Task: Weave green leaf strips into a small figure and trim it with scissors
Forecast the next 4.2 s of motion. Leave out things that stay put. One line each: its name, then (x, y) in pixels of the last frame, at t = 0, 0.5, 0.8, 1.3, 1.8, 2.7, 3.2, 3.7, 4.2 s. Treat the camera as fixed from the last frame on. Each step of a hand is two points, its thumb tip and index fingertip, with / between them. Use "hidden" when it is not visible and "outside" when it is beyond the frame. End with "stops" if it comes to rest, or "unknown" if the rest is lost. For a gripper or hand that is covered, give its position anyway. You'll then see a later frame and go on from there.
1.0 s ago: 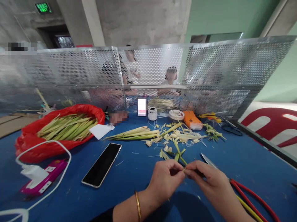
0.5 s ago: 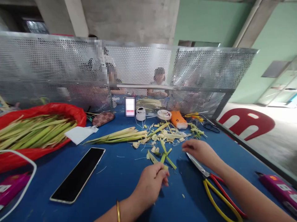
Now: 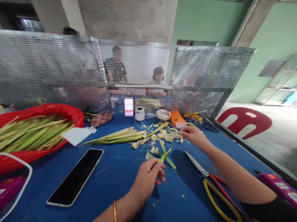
scissors with red and yellow handles: (209, 179) (209, 179) (209, 179) (209, 179) (209, 179) (193, 149) (199, 157) (217, 176) (217, 176)
small folded pale leaf piece: (161, 162) (169, 132) (180, 136) (156, 124) (156, 127) (154, 118) (152, 122) (174, 164) (153, 158)
short length of thin white string: hidden (181, 129) (185, 129) (177, 124) hidden hidden hidden hidden (159, 167)
left hand: (163, 163)/(164, 169) (173, 135)/(174, 138) (184, 133)/(185, 137) (157, 124)/(159, 125) (156, 128)/(158, 129) (155, 119)/(158, 120) (154, 124)/(156, 124) (180, 161)/(179, 168) (156, 158)/(157, 160)
right hand: (178, 132)/(180, 136) (192, 121)/(196, 123) (192, 119)/(195, 122) (196, 128)/(198, 131) (205, 157)/(203, 156) (192, 140)/(185, 148) (193, 158)/(192, 153) (186, 164)/(178, 158) (165, 164)/(163, 168)

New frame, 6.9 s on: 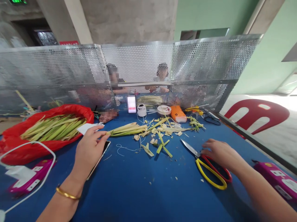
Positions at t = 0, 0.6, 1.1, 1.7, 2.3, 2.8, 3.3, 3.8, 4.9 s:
small folded pale leaf piece: (109, 133) (159, 149) (166, 152) (177, 142) (163, 144) (162, 146) (160, 148) (157, 147) hidden
cross-shaped woven green leaf figure: (163, 146) (163, 146) (163, 146) (163, 146) (161, 147) (162, 149) (161, 151) (159, 150) (161, 154)
left hand: (108, 134)/(109, 134) (161, 149)/(162, 148) (169, 153)/(170, 150) (153, 145)/(158, 141) (163, 150)/(166, 146) (165, 154)/(169, 149) (166, 153)/(168, 149) (162, 147)/(164, 147) (165, 153)/(166, 154)
right hand: (205, 146)/(208, 151) (177, 149)/(176, 155) (167, 156)/(167, 152) (177, 143)/(179, 143) (166, 143)/(166, 145) (166, 146)/(165, 150) (164, 149)/(163, 152) (160, 156)/(157, 153) (165, 150)/(165, 154)

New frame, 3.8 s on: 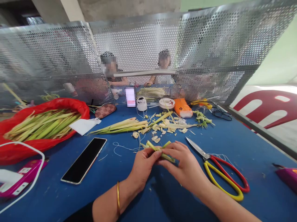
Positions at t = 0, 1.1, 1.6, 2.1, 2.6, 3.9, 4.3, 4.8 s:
cross-shaped woven green leaf figure: (160, 152) (163, 157) (163, 160) (162, 159) (162, 157) (161, 158) (155, 154) (145, 145)
left hand: (164, 150)/(166, 149) (167, 156)/(169, 157) (167, 160)/(166, 159) (166, 157)/(162, 155) (167, 159)/(169, 158) (165, 159)/(166, 159) (159, 150)/(160, 154) (148, 140)/(149, 141)
right hand: (161, 159)/(157, 156) (167, 151)/(167, 157) (165, 154)/(167, 161) (163, 152)/(166, 159) (165, 152)/(167, 160) (168, 155)/(166, 157) (172, 152)/(167, 145) (217, 153)/(218, 155)

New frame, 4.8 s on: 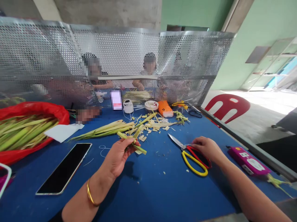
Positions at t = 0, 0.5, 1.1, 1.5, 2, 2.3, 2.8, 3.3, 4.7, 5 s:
cross-shaped woven green leaf figure: (132, 143) (145, 146) (142, 148) (143, 150) (145, 152) (145, 152) (141, 150) (139, 149) (137, 147) (143, 155)
short length of thin white string: (191, 146) (173, 134) (150, 142) (149, 151) (147, 155) (146, 158) (143, 162) hidden (144, 146) hidden
small green leaf scrap: hidden hidden hidden (183, 119) (187, 112) (217, 112) hidden hidden hidden hidden
left hand: (135, 139)/(136, 140) (147, 142)/(150, 140) (142, 144)/(144, 145) (144, 145)/(145, 146) (146, 148)/(146, 149) (146, 148)/(147, 148) (141, 145)/(143, 146) (139, 145)/(142, 145) (140, 143)/(140, 146) (148, 153)/(148, 154)
right hand: (192, 144)/(192, 146) (174, 131)/(175, 132) (154, 142)/(156, 146) (168, 132)/(167, 135) (185, 119)/(184, 120) (222, 109)/(211, 114) (157, 138)/(154, 133) (139, 149)/(137, 143) (149, 144)/(148, 148) (149, 147)/(146, 151)

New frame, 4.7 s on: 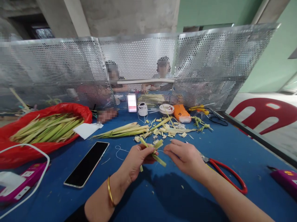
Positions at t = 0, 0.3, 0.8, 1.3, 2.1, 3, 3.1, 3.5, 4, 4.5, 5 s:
cross-shaped woven green leaf figure: (153, 152) (160, 161) (162, 163) (157, 158) (159, 162) stops
short length of thin white string: (161, 152) hidden hidden hidden (165, 160) (166, 157) (166, 158) (165, 157) (163, 157) (166, 158) (163, 160)
left hand: (157, 148)/(156, 151) (166, 160)/(165, 162) (166, 160)/(166, 162) (160, 155)/(161, 158) (163, 158)/(163, 161) (165, 159)/(165, 161) (165, 160)/(165, 161) (164, 160)/(163, 159) (163, 155)/(162, 156) (167, 157)/(163, 156) (164, 159)/(161, 158)
right hand: (167, 150)/(164, 155) (166, 153)/(163, 157) (164, 149)/(162, 149) (166, 159)/(160, 155) (167, 153)/(163, 159) (167, 156)/(168, 159) (165, 156)/(167, 160) (164, 156)/(166, 159) (166, 153)/(161, 154) (170, 154)/(167, 159) (166, 161)/(165, 162)

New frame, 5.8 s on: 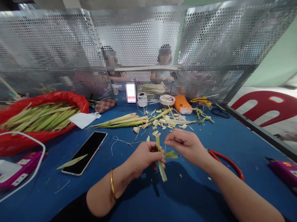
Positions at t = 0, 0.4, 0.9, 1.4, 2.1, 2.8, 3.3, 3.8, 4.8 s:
cross-shaped woven green leaf figure: (162, 157) (156, 144) (157, 147) (167, 153) (154, 141) (159, 150) (167, 154) (153, 140) (165, 158)
left hand: (166, 157)/(164, 154) (160, 141)/(158, 141) (162, 146)/(160, 145) (167, 157)/(167, 154) (158, 139)/(158, 138) (166, 150)/(169, 151) (168, 155)/(170, 148) (157, 138)/(158, 136) (169, 160)/(171, 161)
right hand: (166, 141)/(167, 146) (162, 143)/(162, 149) (164, 144)/(160, 145) (164, 147)/(167, 150) (162, 148)/(161, 155) (166, 140)/(167, 148) (166, 136)/(168, 142) (164, 146)/(164, 154) (165, 139)/(169, 146)

